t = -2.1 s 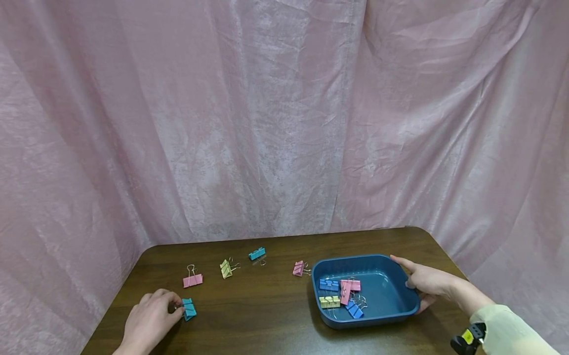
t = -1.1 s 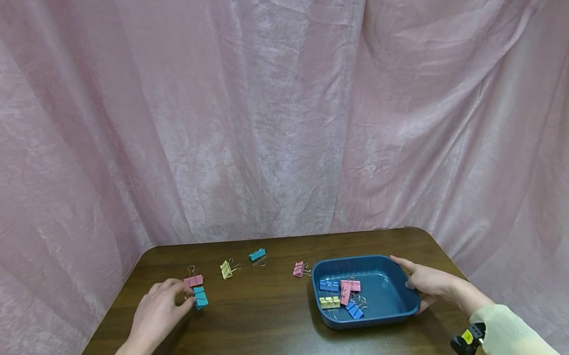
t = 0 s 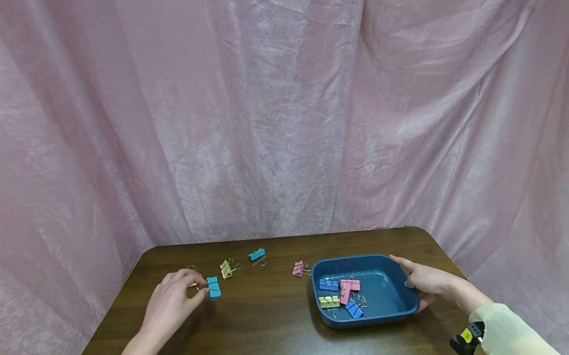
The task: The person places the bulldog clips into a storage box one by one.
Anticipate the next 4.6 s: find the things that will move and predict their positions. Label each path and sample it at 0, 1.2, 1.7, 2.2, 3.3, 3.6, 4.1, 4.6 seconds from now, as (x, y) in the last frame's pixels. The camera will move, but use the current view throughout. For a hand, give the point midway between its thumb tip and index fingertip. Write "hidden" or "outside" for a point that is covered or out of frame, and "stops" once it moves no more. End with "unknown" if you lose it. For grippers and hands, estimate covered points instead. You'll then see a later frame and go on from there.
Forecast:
teal bulldog clip: (213, 287) (237, 277) (245, 274) (255, 272) (281, 270) (290, 270) (302, 270) (313, 270)
left hand: (205, 288) (229, 278) (237, 275) (246, 273) (272, 270) (280, 269) (292, 269) (302, 269)

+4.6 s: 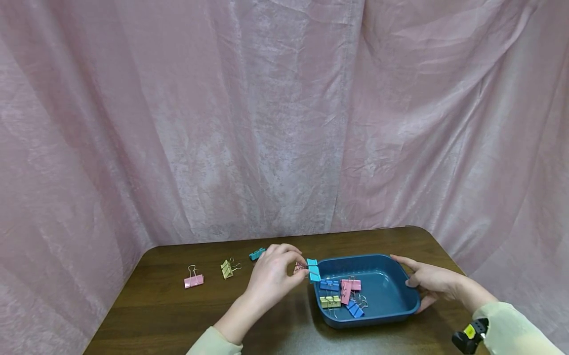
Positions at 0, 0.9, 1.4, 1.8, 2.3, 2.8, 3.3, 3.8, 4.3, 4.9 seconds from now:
teal bulldog clip: (314, 270) (342, 274) (355, 278) (360, 277) (365, 279) (374, 284) (376, 289) (377, 293) (369, 304) (369, 304)
left hand: (303, 269) (331, 270) (345, 274) (351, 274) (356, 275) (365, 279) (368, 283) (369, 286) (375, 286) (374, 282)

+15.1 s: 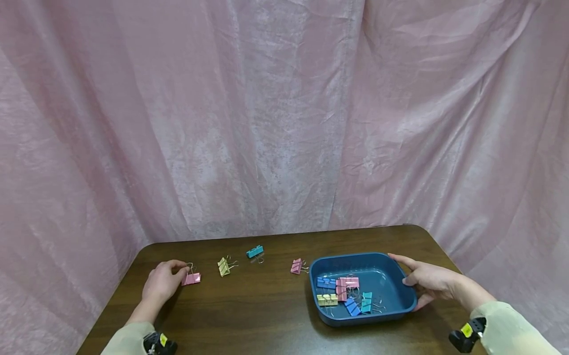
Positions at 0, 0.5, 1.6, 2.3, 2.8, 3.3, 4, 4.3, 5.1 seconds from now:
pink bulldog clip: (191, 278) (191, 281) (188, 277) (190, 268) (202, 261) (213, 257) (232, 257) (240, 258) (258, 258)
left hand: (186, 266) (184, 268) (179, 266) (182, 258) (195, 250) (206, 246) (225, 248) (234, 249) (253, 250)

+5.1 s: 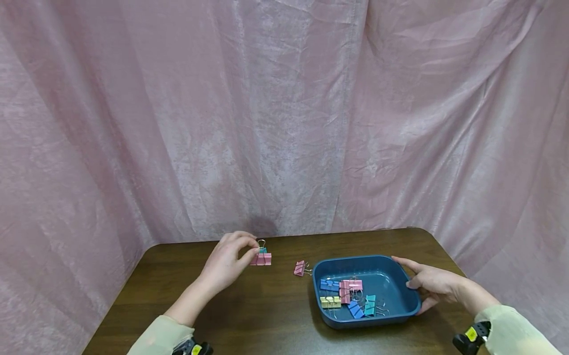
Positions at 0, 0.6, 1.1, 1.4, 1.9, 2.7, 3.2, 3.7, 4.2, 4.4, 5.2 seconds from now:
pink bulldog clip: (261, 259) (276, 261) (291, 262) (299, 262) (305, 264) (321, 267) (334, 270) (349, 278) (360, 283) (363, 283) (373, 287)
left hand: (256, 251) (271, 253) (286, 253) (293, 253) (300, 254) (316, 256) (330, 260) (345, 266) (357, 271) (359, 271) (371, 274)

